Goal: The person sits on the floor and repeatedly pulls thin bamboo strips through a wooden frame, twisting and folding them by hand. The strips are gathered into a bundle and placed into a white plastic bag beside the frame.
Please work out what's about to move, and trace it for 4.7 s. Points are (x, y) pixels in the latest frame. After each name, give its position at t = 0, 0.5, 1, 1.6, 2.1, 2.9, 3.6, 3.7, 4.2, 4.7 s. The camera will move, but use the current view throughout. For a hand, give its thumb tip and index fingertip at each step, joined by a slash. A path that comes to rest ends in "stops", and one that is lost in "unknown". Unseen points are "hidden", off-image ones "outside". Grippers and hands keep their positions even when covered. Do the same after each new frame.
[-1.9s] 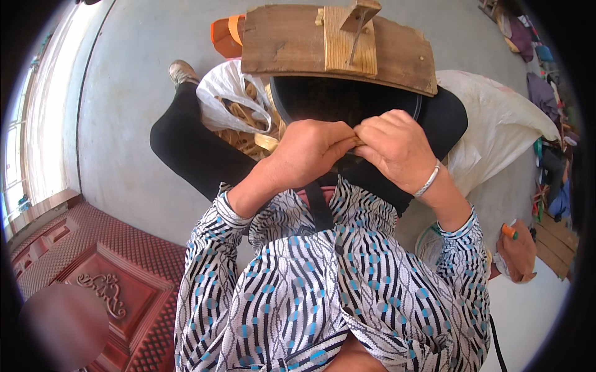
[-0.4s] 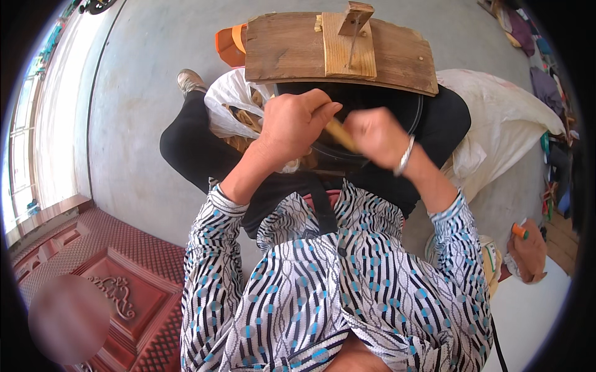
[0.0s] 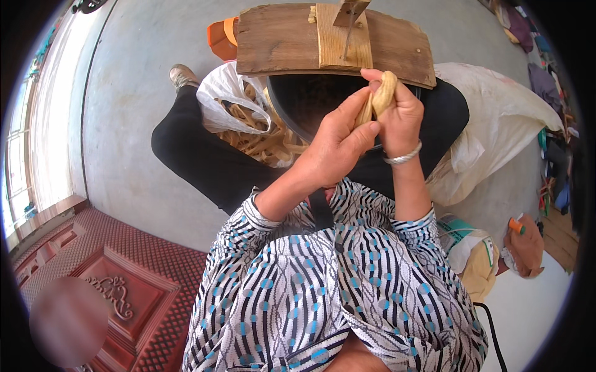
long pale yellow strip: (374, 100) (353, 114) (349, 116) (318, 128) (356, 107) (328, 56) (383, 120) (383, 103) (364, 112) (361, 128)
short knotted yellow strip piece: hidden hidden hidden (333, 124) (366, 106) (368, 58) stops
left hand: (378, 121)/(380, 100) (336, 125)/(344, 110) (353, 125)/(347, 110) (312, 139)/(309, 134) (340, 106)/(343, 104) (316, 46)/(311, 46) (360, 115)/(369, 107) (375, 126)/(381, 100) (349, 133)/(346, 119) (362, 137)/(360, 115)
right hand: (371, 85)/(366, 71) (348, 114)/(343, 114) (346, 120)/(337, 110) (352, 124)/(351, 101) (369, 108)/(366, 109) (363, 61)/(363, 48) (359, 124)/(344, 110) (369, 98)/(356, 83) (357, 110)/(356, 110) (356, 124)/(345, 114)

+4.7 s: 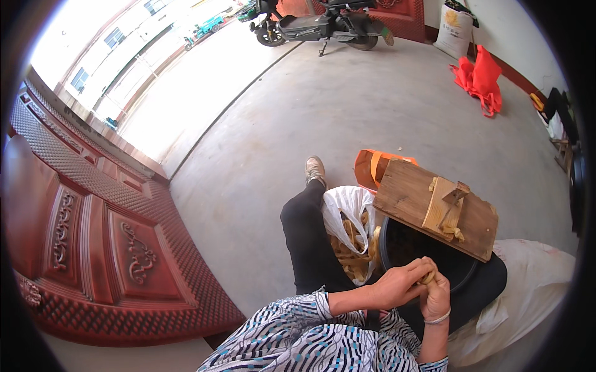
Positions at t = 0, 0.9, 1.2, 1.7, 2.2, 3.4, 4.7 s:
long pale yellow strip: (427, 277) (412, 273) (420, 270) (442, 231) (439, 207) (474, 286) (435, 260)
left hand: (425, 283)/(432, 268) (405, 273)/(408, 269) (413, 276)/(412, 275) (433, 229)/(434, 228) (432, 200)/(431, 198) (458, 300)/(475, 278) (430, 265)/(428, 260)
right hand: (425, 274)/(421, 265) (412, 278)/(419, 266) (416, 282)/(422, 278) (459, 238)/(454, 234) (454, 221)/(454, 218) (470, 277)/(470, 265) (433, 266)/(432, 260)

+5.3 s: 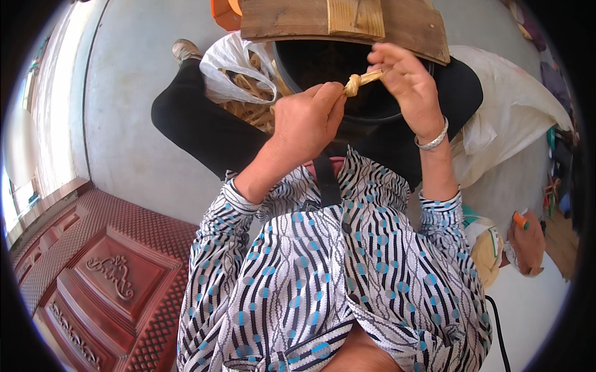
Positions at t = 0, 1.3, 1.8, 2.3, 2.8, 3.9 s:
long pale yellow strip: (353, 86) (363, 14) (334, 9) (373, 77) (418, 77) (371, 99)
left hand: (344, 98)/(342, 90) (342, 12)/(345, 10) (323, 11)/(317, 10) (358, 70)/(357, 75) (417, 99)/(417, 87) (366, 108)/(368, 84)
right hand: (384, 72)/(376, 54) (391, 19)/(384, 14) (383, 33)/(381, 26) (372, 60)/(377, 70) (410, 69)/(398, 57) (370, 94)/(354, 82)

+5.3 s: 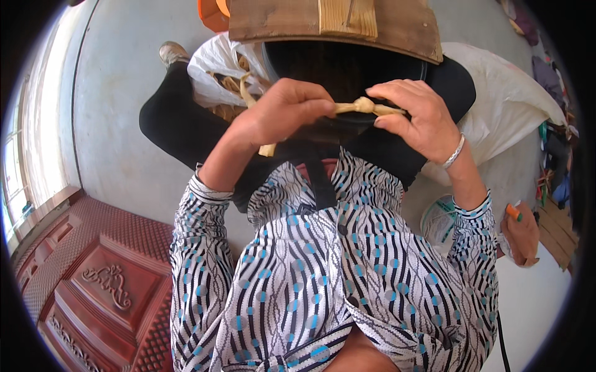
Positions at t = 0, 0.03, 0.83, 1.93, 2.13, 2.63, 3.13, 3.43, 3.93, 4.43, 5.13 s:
long pale yellow strip: (350, 107) (354, 107) (351, 14) (427, 125) (386, 77) (351, 91) (357, 93) (356, 86) (357, 73) (347, 93) (352, 37)
left hand: (334, 108)/(333, 118) (339, 104)/(338, 115) (333, 2)/(328, 3) (389, 103)/(400, 110) (392, 109)/(394, 82) (334, 103)/(339, 87) (346, 101)/(355, 77) (353, 98)/(353, 76) (333, 83)/(343, 84) (318, 112)/(323, 115) (337, 41)/(337, 48)
right hand: (379, 118)/(380, 108) (376, 114)/(376, 102) (376, 18)/(374, 14) (409, 150)/(389, 130) (381, 70)/(372, 49) (344, 92)/(339, 94) (360, 91)/(342, 92) (353, 91)/(343, 83) (372, 73)/(365, 64) (410, 77)/(400, 56) (382, 42)/(371, 42)

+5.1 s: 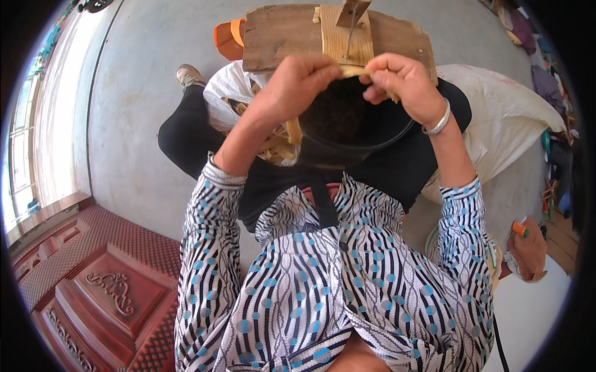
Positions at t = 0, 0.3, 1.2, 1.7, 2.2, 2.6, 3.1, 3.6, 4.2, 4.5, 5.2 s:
long pale yellow strip: (350, 71) (354, 59) (339, 66) (358, 152) (359, 101) (364, 120) (354, 106) (335, 126) (340, 124) (353, 128) (340, 36)
left hand: (337, 75)/(337, 82) (334, 58)/(337, 63) (329, 63)/(327, 62) (352, 92)/(351, 111) (360, 123)/(357, 119) (348, 124)/(356, 105) (349, 111)/(349, 110) (325, 135)/(322, 130) (327, 131)/(324, 126) (341, 125)/(339, 124) (322, 27)/(317, 28)
right hand: (376, 74)/(367, 75) (384, 56)/(374, 53) (352, 64)/(357, 58) (355, 150)/(337, 157) (353, 97)/(352, 84) (360, 116)/(343, 112) (354, 115)/(352, 107) (375, 111)/(362, 100) (355, 131)/(350, 109) (363, 129)/(366, 125) (368, 42)/(367, 39)

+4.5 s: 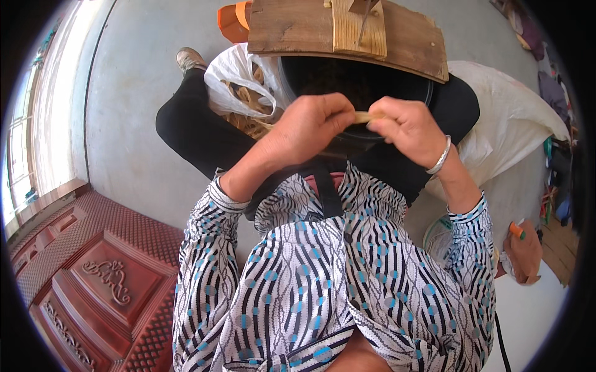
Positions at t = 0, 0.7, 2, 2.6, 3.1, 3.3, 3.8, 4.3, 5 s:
long pale yellow strip: (362, 117) (354, 22) (428, 105) (372, 96) (373, 109) (374, 99) (362, 101) (359, 99) (358, 114)
left hand: (350, 114)/(347, 112) (335, 11)/(329, 11) (429, 131)/(432, 111) (359, 107)/(359, 96) (365, 119)/(375, 93) (370, 114)/(366, 81) (348, 97)/(362, 106) (345, 116)/(338, 112) (355, 120)/(350, 126)
right hand: (373, 119)/(376, 115) (383, 31)/(381, 27) (441, 129)/(424, 99) (366, 94)/(371, 95) (371, 103)/(357, 94) (372, 99)/(363, 89) (375, 95)/(368, 88) (392, 98)/(383, 72) (364, 126)/(370, 117)

